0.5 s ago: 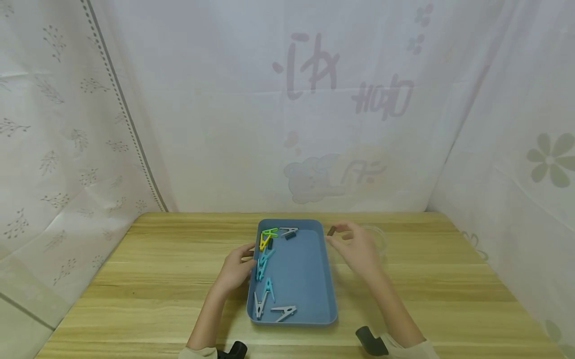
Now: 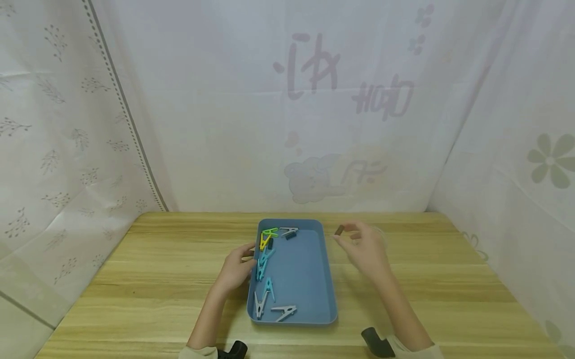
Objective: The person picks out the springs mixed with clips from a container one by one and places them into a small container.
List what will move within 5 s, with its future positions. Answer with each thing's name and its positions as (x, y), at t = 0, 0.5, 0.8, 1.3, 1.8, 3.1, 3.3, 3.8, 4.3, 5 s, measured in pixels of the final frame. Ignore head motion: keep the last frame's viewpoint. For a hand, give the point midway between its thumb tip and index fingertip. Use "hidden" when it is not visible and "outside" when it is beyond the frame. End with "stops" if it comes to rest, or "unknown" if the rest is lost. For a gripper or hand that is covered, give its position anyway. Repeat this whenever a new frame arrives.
small dark metal spring: (340, 230) (347, 229) (352, 229) (362, 229) (370, 230) (381, 235) (380, 236) (376, 239) (373, 239) hidden
right hand: (349, 233) (356, 231) (362, 230) (371, 230) (378, 231) (390, 238) (389, 239) (386, 241) stops

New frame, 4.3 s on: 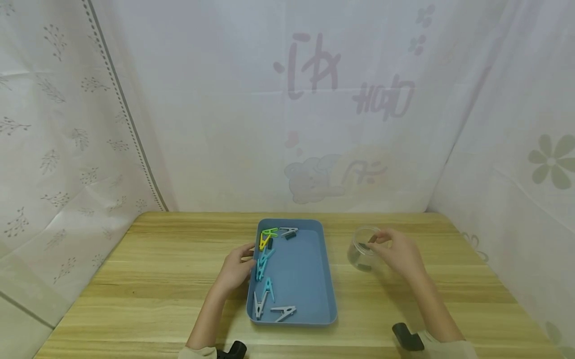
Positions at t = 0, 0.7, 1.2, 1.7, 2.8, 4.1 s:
right hand: (382, 243) (382, 239) (381, 233) (376, 228) (351, 220) (327, 216)

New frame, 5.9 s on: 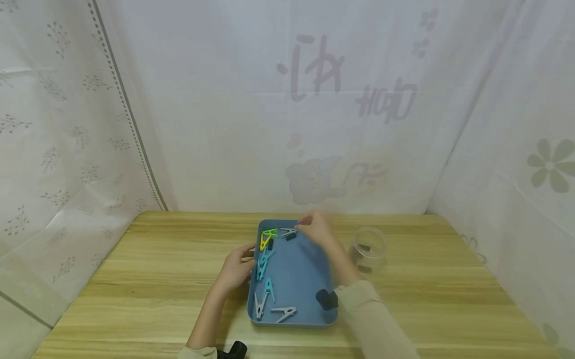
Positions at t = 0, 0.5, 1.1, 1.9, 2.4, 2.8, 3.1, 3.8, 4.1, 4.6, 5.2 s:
right hand: (309, 226) (305, 230) (303, 239) (300, 240) (299, 239) (299, 237) (299, 236) (298, 235) (300, 235) (302, 235) (305, 234)

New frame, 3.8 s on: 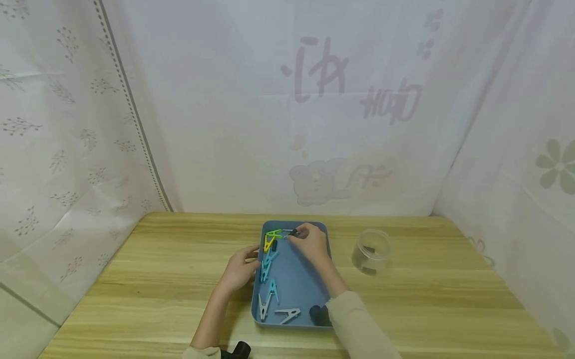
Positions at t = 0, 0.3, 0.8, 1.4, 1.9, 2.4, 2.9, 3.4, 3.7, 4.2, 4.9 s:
small black spring: (294, 232) (294, 232) (296, 231) (299, 231) (302, 231) (308, 230) (314, 230) (320, 232) (325, 234) (331, 234) (341, 234)
right hand: (302, 235) (303, 235) (306, 235) (309, 234) (313, 233) (318, 232) (324, 232) (331, 233) (335, 234) (342, 236) (352, 236)

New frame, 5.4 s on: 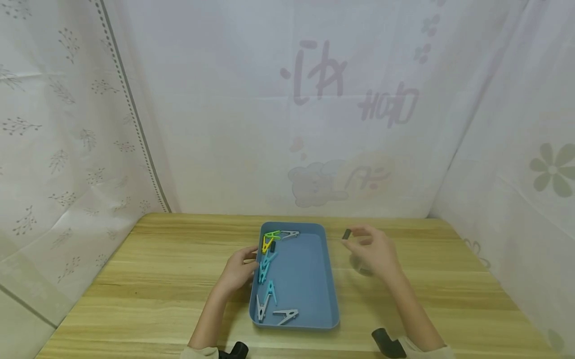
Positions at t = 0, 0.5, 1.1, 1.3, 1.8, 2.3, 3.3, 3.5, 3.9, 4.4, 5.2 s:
small black spring: (347, 234) (356, 235) (362, 236) (365, 236) (373, 237) (382, 238) (381, 245) (380, 245) (376, 244) hidden hidden
right hand: (357, 236) (367, 236) (373, 238) (375, 238) (384, 238) (392, 240) (392, 246) (391, 247) (388, 246) (387, 246) (391, 237)

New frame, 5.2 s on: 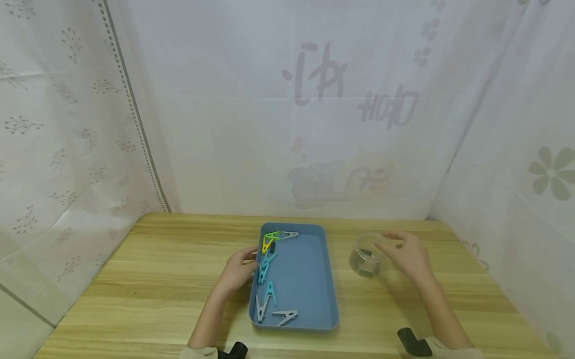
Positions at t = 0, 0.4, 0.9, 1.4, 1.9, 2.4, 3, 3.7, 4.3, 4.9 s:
right hand: (390, 238) (387, 233) (377, 228) (363, 226) (352, 224) (344, 223) (335, 225) (322, 227) (310, 230) (301, 235)

